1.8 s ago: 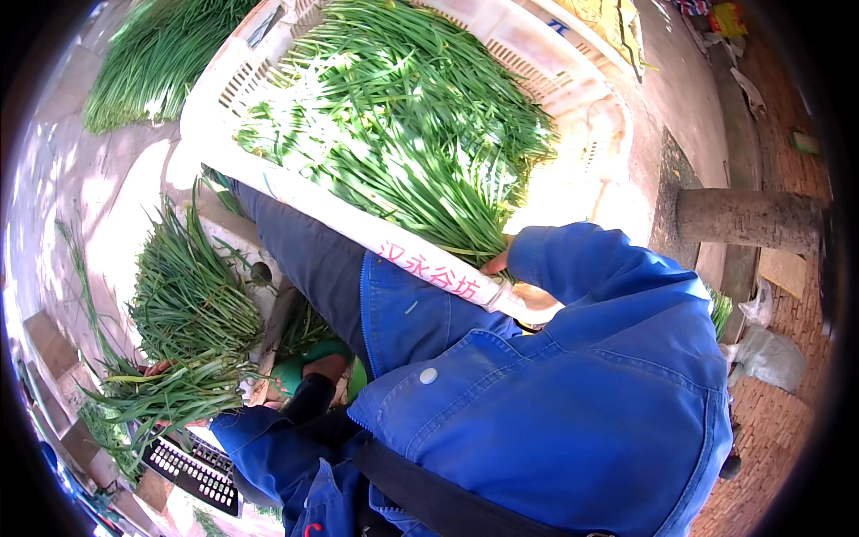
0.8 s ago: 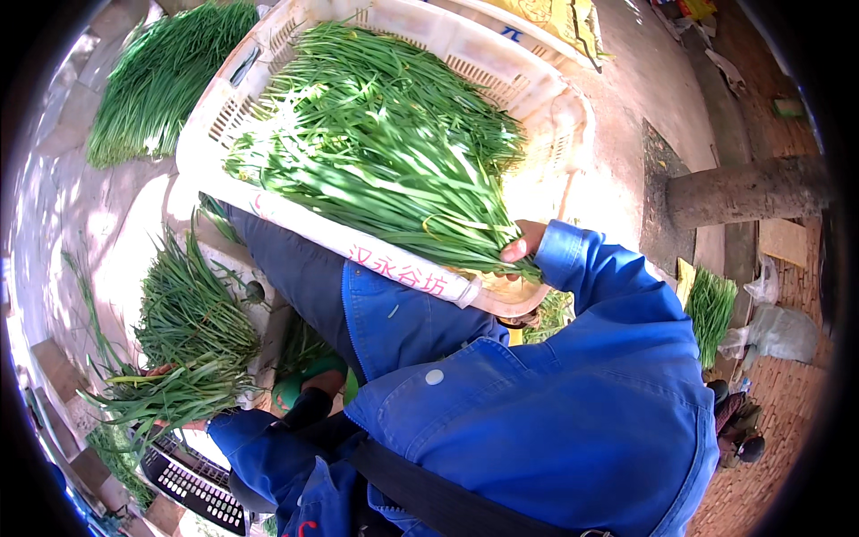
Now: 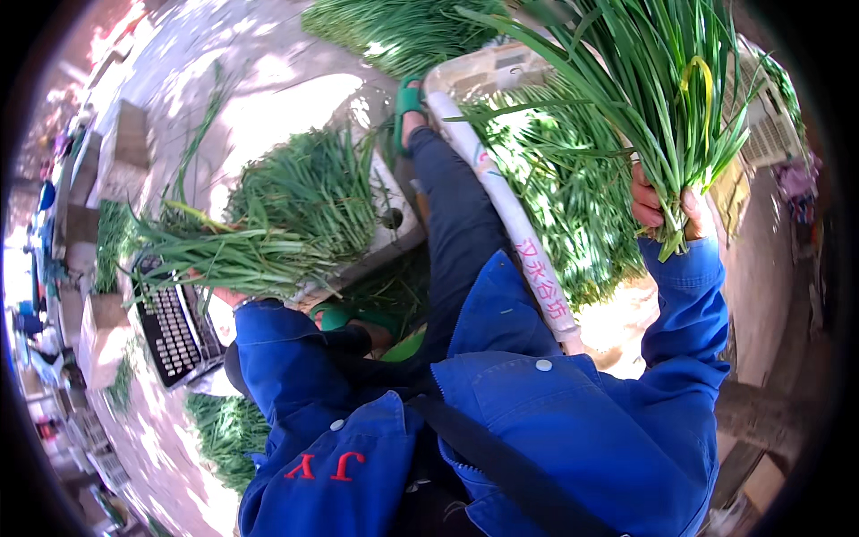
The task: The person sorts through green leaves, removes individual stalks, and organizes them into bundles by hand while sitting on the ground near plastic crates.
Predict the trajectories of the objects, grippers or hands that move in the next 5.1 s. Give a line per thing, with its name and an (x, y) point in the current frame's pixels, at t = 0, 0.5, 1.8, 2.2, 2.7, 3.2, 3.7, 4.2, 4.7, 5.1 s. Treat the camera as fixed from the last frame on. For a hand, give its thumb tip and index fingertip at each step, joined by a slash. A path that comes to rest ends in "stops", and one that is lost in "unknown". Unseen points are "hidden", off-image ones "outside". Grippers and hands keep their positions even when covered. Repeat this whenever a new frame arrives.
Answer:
large bunch of chives with a yellow leaf: (658, 107) (294, 110) (269, 228) (264, 228) hidden hidden hidden hidden hidden hidden
loose handful of chives: (235, 258) (220, 267) (255, 257) hidden hidden hidden hidden hidden hidden hidden
white foam board with holes: (322, 235) (322, 235) (322, 235) (322, 235) (308, 239) (313, 243) (317, 250) (313, 248) (323, 240) (303, 237)
heap of unsorted chives: (306, 195) (306, 195) (306, 195) (306, 195) (297, 223) (307, 225) (312, 229) (316, 226) (327, 217) (310, 220)
left hand: (189, 272)/(204, 231) (192, 276)/(202, 254) (264, 279)/(276, 278) (263, 255)/(269, 256) (229, 271)/(248, 274) (238, 271)/(246, 293) (223, 297)/(217, 321) (219, 307)/(218, 334) (227, 306)/(227, 333) (220, 322)/(231, 337)
right hand: (686, 191)/(639, 143) (364, 161)/(343, 149) (310, 267)/(304, 210) (301, 296)/(282, 259) (386, 164)/(408, 171) (391, 166)/(407, 170) (403, 160)/(412, 170) (397, 149)/(408, 165) (402, 123)/(409, 129) (383, 106)/(393, 113)

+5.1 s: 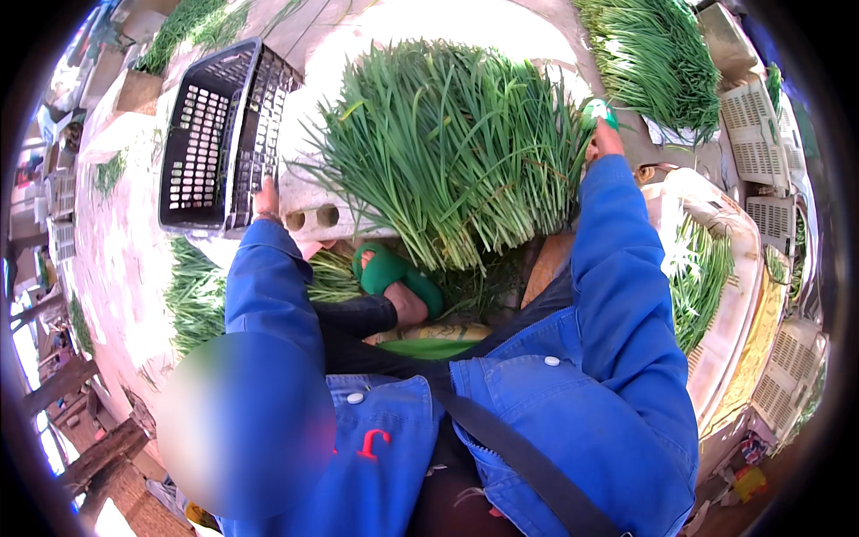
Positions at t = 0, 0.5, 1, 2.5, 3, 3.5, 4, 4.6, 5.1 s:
small bundle of sorted chives: hidden hidden hidden (340, 259) (346, 271) (301, 270) (340, 240) (341, 247) (349, 242)
left hand: (273, 170)/(273, 188) (415, 243)/(416, 244) (434, 227)/(433, 220) (362, 251)/(365, 237) (371, 280)/(385, 274) (324, 280)/(339, 270) (368, 250)/(382, 244) (372, 269)/(373, 268) (377, 294)/(382, 288)
right hand: (603, 119)/(600, 128) (437, 270)/(435, 254) (442, 229)/(456, 219) (431, 243)/(442, 237) (423, 280)/(426, 285) (409, 284)/(420, 276) (386, 267)/(393, 279) (412, 294)/(424, 289) (418, 226)/(418, 213)

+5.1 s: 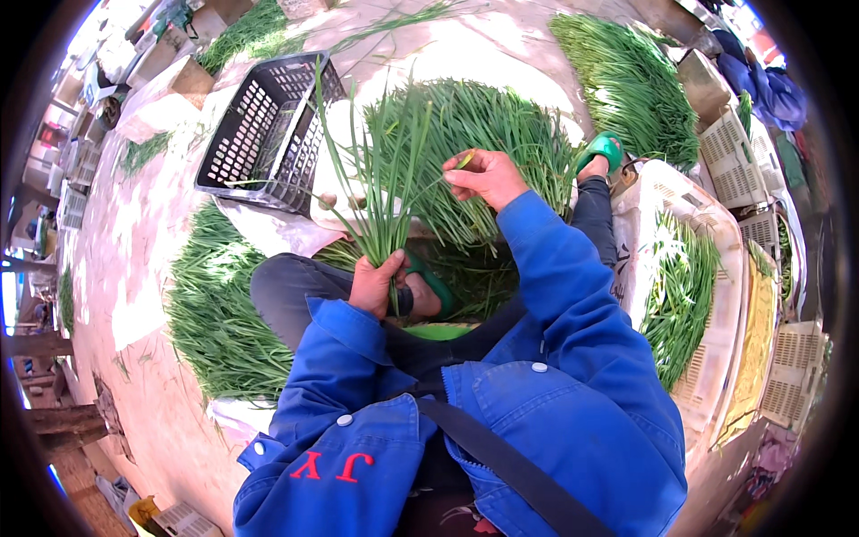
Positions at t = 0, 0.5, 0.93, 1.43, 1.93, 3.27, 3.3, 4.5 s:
small bundle of sorted chives: (381, 201) (382, 201) (390, 194) (404, 196) (442, 203) (401, 179) (403, 180) (456, 187)
left hand: (399, 253)/(403, 251) (398, 246)/(402, 252) (399, 245)/(402, 253) (412, 251)/(409, 263) (414, 254)/(413, 234) (400, 238)/(396, 253) (400, 239)/(396, 253) (429, 257)/(411, 225)
right hand: (448, 175)/(447, 169) (484, 174)/(482, 166) (482, 290)/(467, 282) (462, 215)/(456, 213) (435, 145)/(438, 139) (524, 171)/(519, 165) (527, 159)/(522, 151) (430, 207)/(425, 197)

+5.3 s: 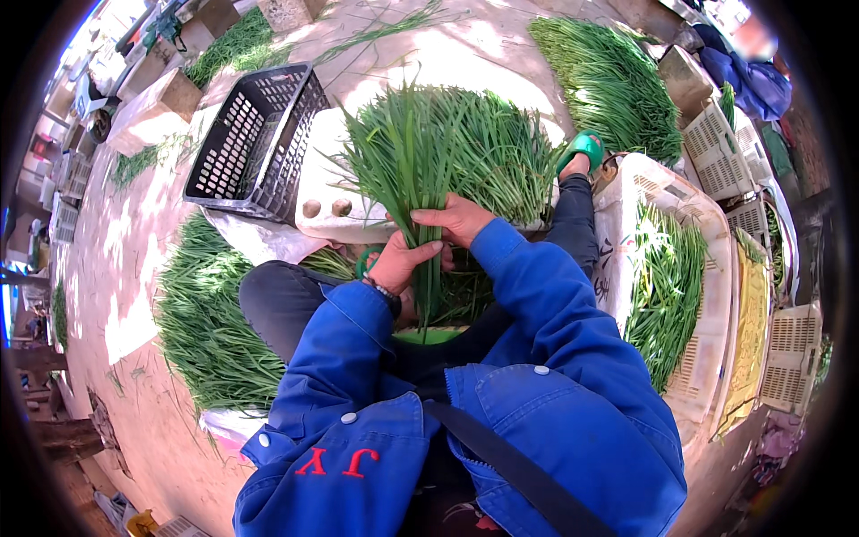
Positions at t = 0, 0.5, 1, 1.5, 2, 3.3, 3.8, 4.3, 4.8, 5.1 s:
small bundle of sorted chives: (419, 195) (400, 195) (403, 194) (411, 201) (450, 196) (211, 146) (254, 358) hidden hidden hidden
left hand: (439, 245)/(443, 239) (419, 233)/(430, 230) (422, 238)/(431, 236) (425, 231)/(430, 232) (447, 230)/(448, 218) (238, 170)/(232, 155) (244, 358)/(244, 355) (263, 375)/(257, 385) (202, 266)/(211, 264) (367, 237)/(368, 231)
right hand: (417, 215)/(403, 207) (503, 141)/(501, 147) (482, 166)/(474, 151) (503, 197)/(499, 192) (448, 158)/(437, 144) (471, 264)/(477, 266) (454, 295)/(458, 292) (453, 297)/(458, 293) (443, 258)/(448, 254) (423, 246)/(435, 246)

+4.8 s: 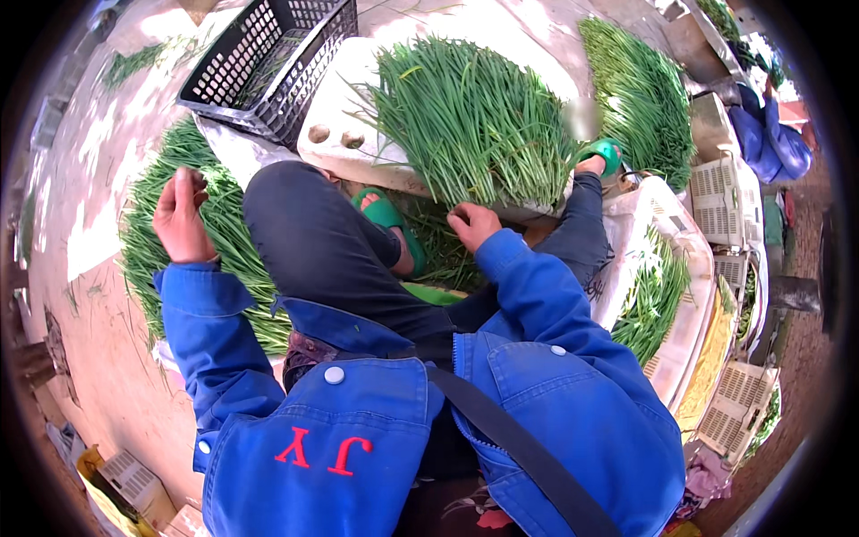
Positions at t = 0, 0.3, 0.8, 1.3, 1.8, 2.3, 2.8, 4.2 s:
small bundle of sorted chives: hidden hidden (393, 179) (352, 189) (376, 180) (382, 157) (395, 175) (410, 173)
left hand: (188, 179)/(198, 177) (380, 178)/(381, 173) (406, 187)/(424, 189) (382, 177)/(391, 177) (394, 192)/(404, 189) (393, 192)/(410, 196) (402, 184)/(418, 185) (419, 197)/(424, 192)
right hand: (450, 218)/(454, 216) (428, 201)/(440, 203) (408, 250)/(412, 259) (438, 201)/(449, 203) (410, 243)/(414, 245) (416, 174)/(403, 181) (410, 224)/(415, 227) (423, 163)/(426, 157)

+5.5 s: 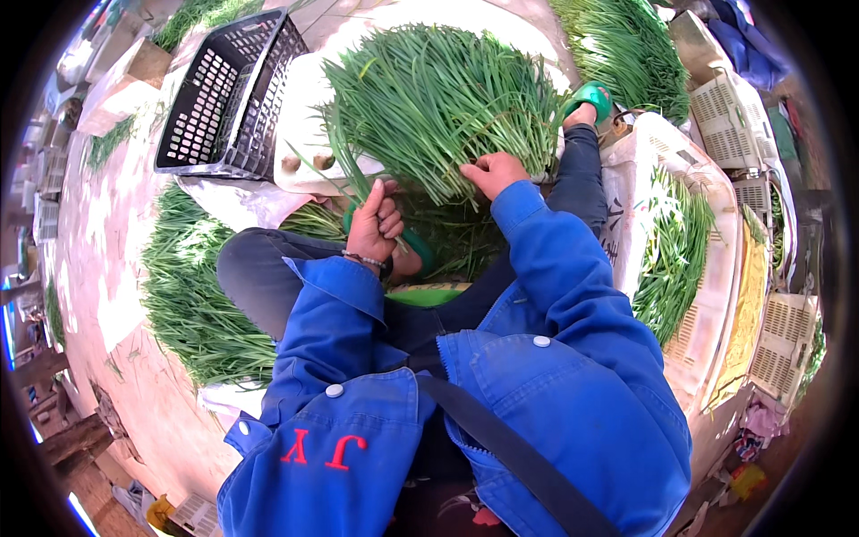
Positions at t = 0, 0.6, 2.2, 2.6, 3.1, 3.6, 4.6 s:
small bundle of sorted chives: (354, 168) (392, 172) (391, 172) (293, 162) (253, 179) (375, 199) (365, 198)
left hand: (379, 186)/(395, 187) (410, 181)/(418, 190) (400, 182)/(424, 186) (332, 184)/(350, 158) (286, 172)/(293, 137) (407, 213)/(422, 217) (403, 203)/(416, 202)
right hand: (463, 169)/(472, 175) (432, 237)/(439, 243) (470, 260)/(472, 253) (453, 196)/(462, 195) (451, 175)/(451, 185) (415, 243)/(421, 245) (424, 228)/(431, 236)

